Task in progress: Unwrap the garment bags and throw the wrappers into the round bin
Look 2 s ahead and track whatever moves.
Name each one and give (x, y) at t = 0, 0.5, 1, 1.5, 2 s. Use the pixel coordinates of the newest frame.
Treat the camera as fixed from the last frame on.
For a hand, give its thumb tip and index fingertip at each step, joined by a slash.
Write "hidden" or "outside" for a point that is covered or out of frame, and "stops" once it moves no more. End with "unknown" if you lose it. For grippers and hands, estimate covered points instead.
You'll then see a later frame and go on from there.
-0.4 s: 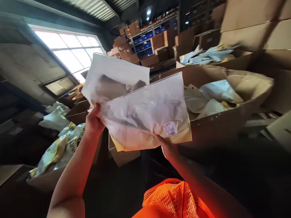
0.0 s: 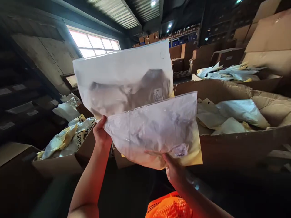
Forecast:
frosted bag with dark garment: (124, 82) (125, 81) (128, 98) hidden hidden
frosted bag with pale garment: (155, 131) (149, 141) (154, 141) (145, 145) (78, 120)
left hand: (106, 114)/(108, 111) (107, 118)/(108, 116) (114, 120)/(117, 117) (132, 147)/(132, 143) (87, 126)/(90, 128)
right hand: (163, 151)/(164, 148) (165, 156)/(165, 153) (162, 151)/(168, 142) (158, 148)/(161, 141) (159, 148)/(166, 138)

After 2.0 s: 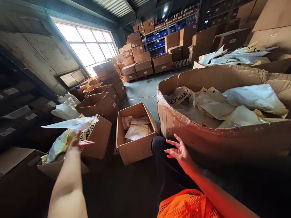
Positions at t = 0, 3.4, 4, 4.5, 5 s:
frosted bag with pale garment: (73, 124) (101, 130) (101, 130) (101, 130) hidden
stack of frosted garment bags: hidden (260, 138) (238, 139) (245, 163) (217, 149)
frosted bag with white garment: hidden hidden hidden (237, 106) (279, 132)
left hand: (86, 128)/(90, 130) (273, 170)/(282, 166) (210, 149)/(220, 149) (209, 148)/(222, 148) (206, 148)/(211, 149)
right hand: (169, 147)/(174, 134) outside (278, 91)/(277, 85) (251, 72)/(252, 73) outside

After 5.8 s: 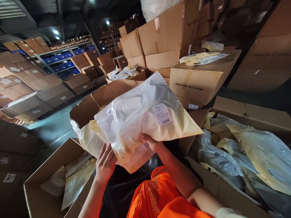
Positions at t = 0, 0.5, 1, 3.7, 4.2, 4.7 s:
stack of frosted garment bags: (114, 145) (115, 144) (123, 132) (120, 138) (113, 135) (120, 139)
frosted bag with white garment: (145, 118) (148, 116) (237, 132) hidden hidden hidden
left hand: (115, 153)/(118, 153) (116, 154)/(121, 150) (115, 154)/(122, 146) (111, 158)/(118, 150) (118, 155)/(123, 147) (119, 152)/(126, 143)
right hand: (141, 135)/(143, 124) (150, 124)/(152, 117) (201, 116)/(200, 113) (131, 115)/(136, 111) unknown

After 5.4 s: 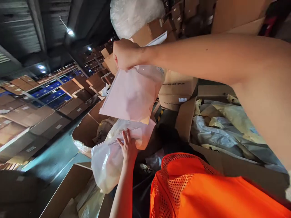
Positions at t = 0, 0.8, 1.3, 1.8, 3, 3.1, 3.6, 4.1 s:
stack of frosted garment bags: (116, 151) (114, 158) (115, 155) (120, 145) (122, 144) (122, 144) (117, 152) (116, 157)
frosted bag with pinkish garment: (134, 92) (136, 97) (137, 101) (184, 73) hidden hidden hidden hidden
frosted garment bag with label: hidden hidden hidden hidden hidden hidden (131, 120) (142, 111)
left hand: (132, 143)/(134, 142) (132, 143)/(134, 142) (133, 143)/(134, 142) (132, 144)/(134, 142) (133, 144)/(135, 143) (133, 144)/(135, 143) (131, 150)/(134, 145) (130, 154)/(135, 150)

